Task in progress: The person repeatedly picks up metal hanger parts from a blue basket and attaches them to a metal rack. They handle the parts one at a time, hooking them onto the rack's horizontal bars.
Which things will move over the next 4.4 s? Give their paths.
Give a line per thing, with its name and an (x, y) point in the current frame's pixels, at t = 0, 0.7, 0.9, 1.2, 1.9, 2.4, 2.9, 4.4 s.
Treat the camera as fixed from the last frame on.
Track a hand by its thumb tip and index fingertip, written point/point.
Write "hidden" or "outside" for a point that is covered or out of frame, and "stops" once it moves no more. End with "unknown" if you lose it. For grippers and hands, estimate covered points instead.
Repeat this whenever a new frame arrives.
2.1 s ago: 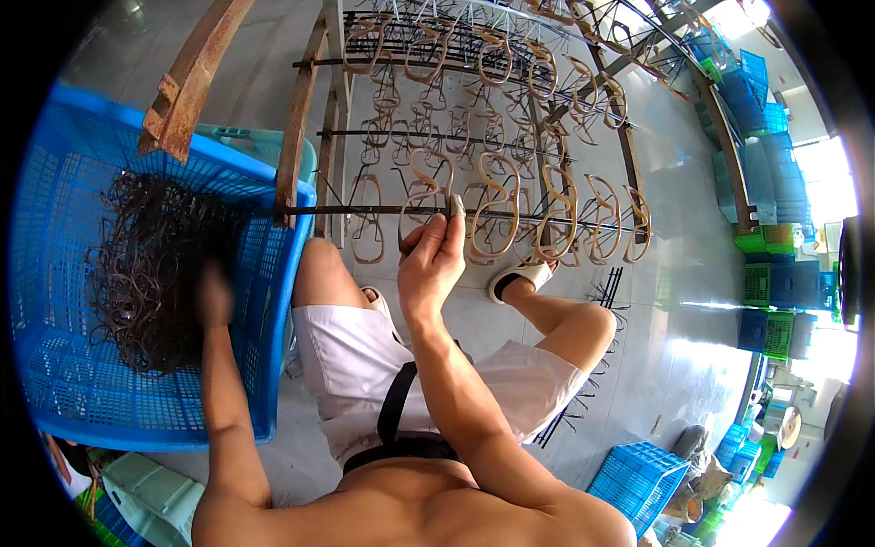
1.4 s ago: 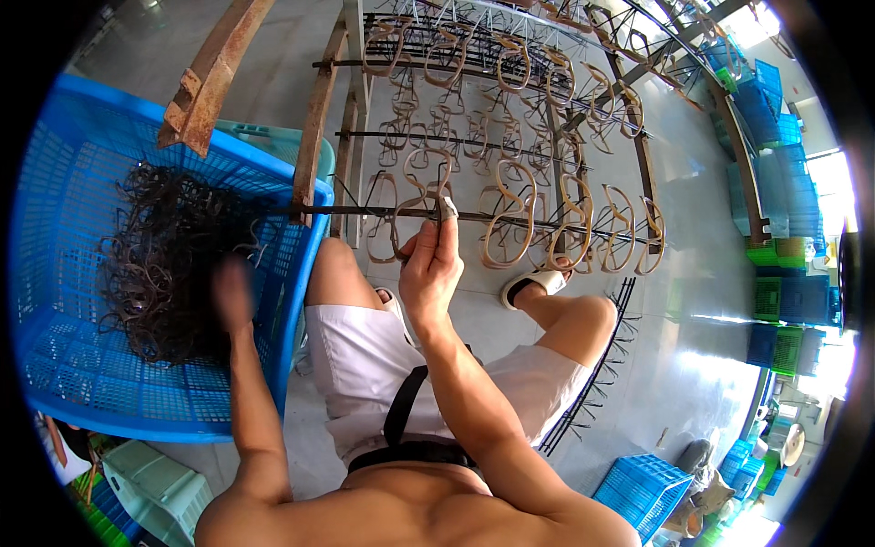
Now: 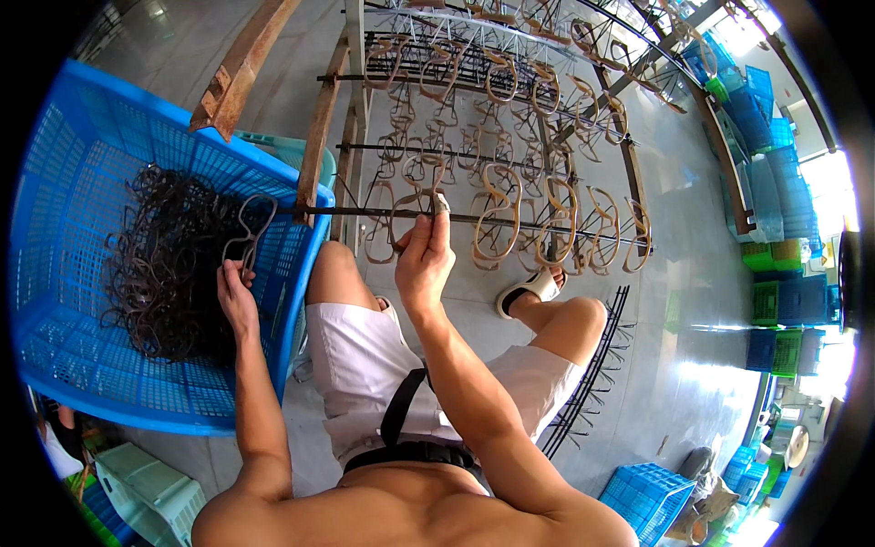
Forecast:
brown eyeglass frame: (417, 202) (366, 223) (366, 223) hidden hidden hidden hidden hidden
brown eyeglass frame: (249, 235) (324, 302) (342, 242) (386, 190) (383, 197) (380, 204) (372, 203) (367, 202)
brown eyeglass frame: hidden (282, 304) (297, 277) (306, 269) (340, 213) (341, 213) (333, 222) (318, 245)
left hand: (226, 261)/(244, 265) (267, 305)/(276, 308) (308, 298)/(306, 290) (301, 270)/(305, 264) (356, 214)/(342, 205) (351, 213)/(346, 207) (348, 218)/(344, 213) (302, 202)/(316, 206)
right hand: (422, 220)/(434, 202) (351, 291)/(378, 229) (330, 298)/(335, 270) (392, 222)/(406, 210) (391, 219)/(403, 208) (384, 220)/(393, 211) (368, 224)/(384, 211) (377, 272)/(386, 246)

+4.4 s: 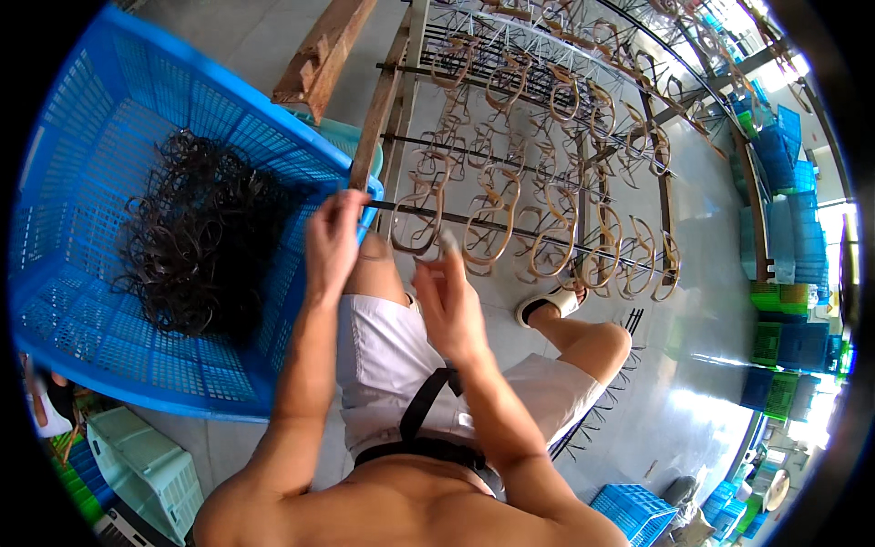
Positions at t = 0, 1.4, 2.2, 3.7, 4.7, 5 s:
black pronged hanging rod: (607, 387) (607, 387) (607, 387) (609, 409) (532, 255) (527, 248)
brown eyeglass frame: (364, 239) hidden hidden hidden (313, 186) (344, 183)

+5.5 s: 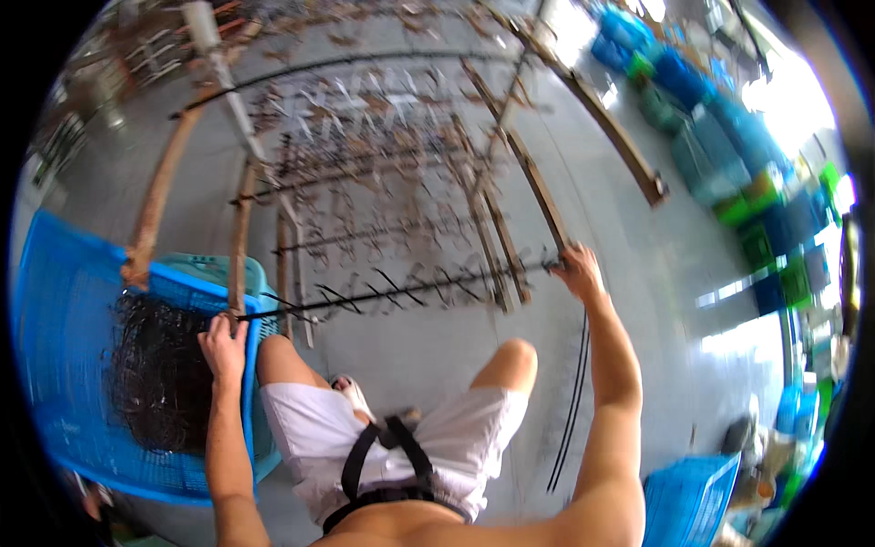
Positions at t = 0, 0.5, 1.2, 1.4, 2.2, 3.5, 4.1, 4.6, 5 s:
brown eyeglass frame: (230, 324) (290, 424) (563, 334) (580, 278) (559, 254) (536, 256) (542, 257) stops
brown eyeglass frame: hidden hidden hidden hidden hidden hidden (208, 344) (196, 350) (186, 356)
left hand: (244, 325)/(231, 318) (259, 396)/(278, 420) (222, 361)/(211, 358) (217, 368)/(215, 363) (214, 360)/(211, 358) (209, 357)/(212, 356) (188, 359)/(198, 356) (178, 367)/(185, 365) (167, 383)/(175, 376)
right hand: (548, 269)/(563, 258) (447, 368)/(444, 355) (581, 323)/(569, 330) (597, 294)/(589, 290) (577, 266)/(571, 260) (552, 267)/(546, 259) (556, 266)/(551, 258) stops

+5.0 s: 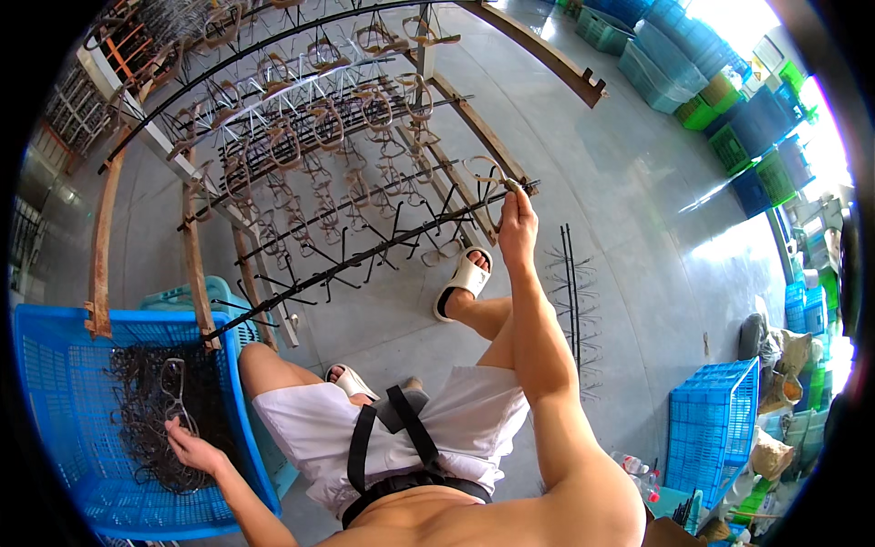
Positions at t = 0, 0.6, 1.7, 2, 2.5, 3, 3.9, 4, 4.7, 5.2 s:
brown eyeglass frame: (176, 394) (329, 412) (444, 203) (445, 206) (431, 215) (445, 210) stops
brown eyeglass frame: hidden (230, 367) (376, 381) (380, 377) (370, 364) (381, 356) (412, 229) (408, 229) (396, 231) (381, 236)
brown eyeglass frame: hidden (286, 376) (361, 372) (363, 365) (352, 356) (357, 348) (352, 316) (351, 316) (282, 422) (264, 403)
left hand: (167, 426)/(173, 417) (309, 436)/(296, 413) (329, 387)/(349, 401) (332, 382)/(355, 399) (322, 370)/(348, 384) (324, 362)/(346, 374) (328, 362)/(305, 332) (319, 363)/(294, 334) (273, 443)/(265, 421) (281, 431)/(266, 422)
right hand: (508, 196)/(502, 194) (334, 387)/(328, 404) (477, 214)/(467, 210) (474, 216)/(467, 205) (455, 227)/(449, 210) (443, 257)/(451, 233) (425, 247)/(426, 237) (424, 247)/(424, 236) (414, 246)/(413, 229) (398, 250)/(396, 235)

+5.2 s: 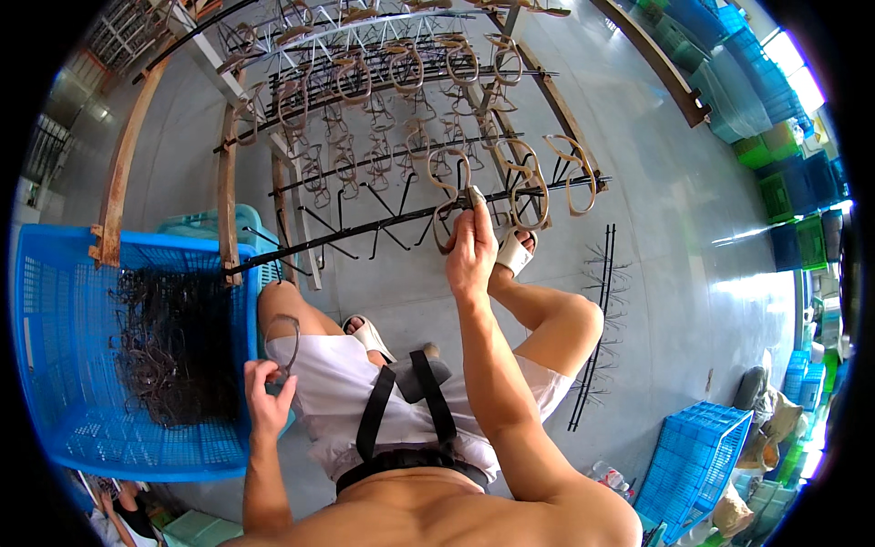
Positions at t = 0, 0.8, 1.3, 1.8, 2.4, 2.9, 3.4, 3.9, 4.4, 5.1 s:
brown eyeglass frame: (282, 351) (368, 272) (414, 203) (412, 202) (413, 204) (392, 211) (399, 206) stops
brown eyeglass frame: hidden hidden hidden hidden hidden hidden hidden (171, 337) (297, 291) (340, 223)
brown eyeglass frame: hidden hidden hidden hidden hidden hidden hidden (218, 377) (232, 366) (248, 354)
left hand: (294, 382)/(279, 370) (369, 306)/(372, 301) (227, 322)/(214, 323) (234, 328)/(224, 332) (234, 340)/(226, 346) (230, 362)/(225, 356) (215, 355)/(206, 351) (173, 370)/(167, 356) (224, 364)/(214, 353) (192, 358)/(220, 363)
right hand: (464, 214)/(465, 198) (406, 308)/(410, 274) (430, 220)/(431, 206) (437, 217)/(430, 209) (430, 220)/(427, 207) (411, 222)/(408, 208) (421, 216)/(416, 207) (321, 309)/(329, 282) (322, 272)/(313, 281) (367, 232)/(361, 229)

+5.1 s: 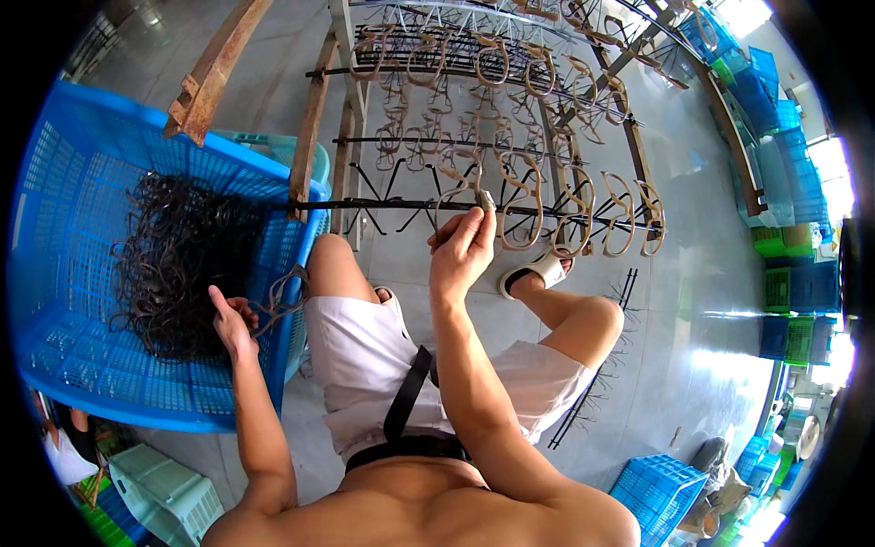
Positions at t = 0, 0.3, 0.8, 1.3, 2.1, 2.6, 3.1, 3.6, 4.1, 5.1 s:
brown eyeglass frame: (459, 191) (458, 194) (441, 194) (455, 195) stops
brown eyeglass frame: (278, 298) (278, 295) (284, 290) (299, 288) (376, 270) (399, 190) (395, 191) (395, 186) (394, 189) (374, 194)
brown eyeglass frame: (271, 309) (271, 306) (276, 301) (286, 305) (306, 275) (303, 277) (299, 280) (299, 278) (298, 280) (302, 270)
left hand: (211, 287)/(241, 300) (217, 297)/(243, 308) (230, 291)/(254, 300) (249, 306)/(262, 306) (320, 338)/(337, 320) (282, 296)/(279, 285) (272, 292)/(270, 284) (275, 294)/(273, 287) (274, 297)/(272, 289) (277, 284)/(275, 275)
right hand: (475, 210)/(466, 204) (470, 214)/(464, 203) (458, 213)/(449, 201) (441, 234)/(470, 218) (366, 310)/(356, 296) (415, 211)/(416, 209) (410, 212)/(412, 206) (409, 212)/(413, 203) (407, 211)/(410, 201) (384, 216)/(393, 194)

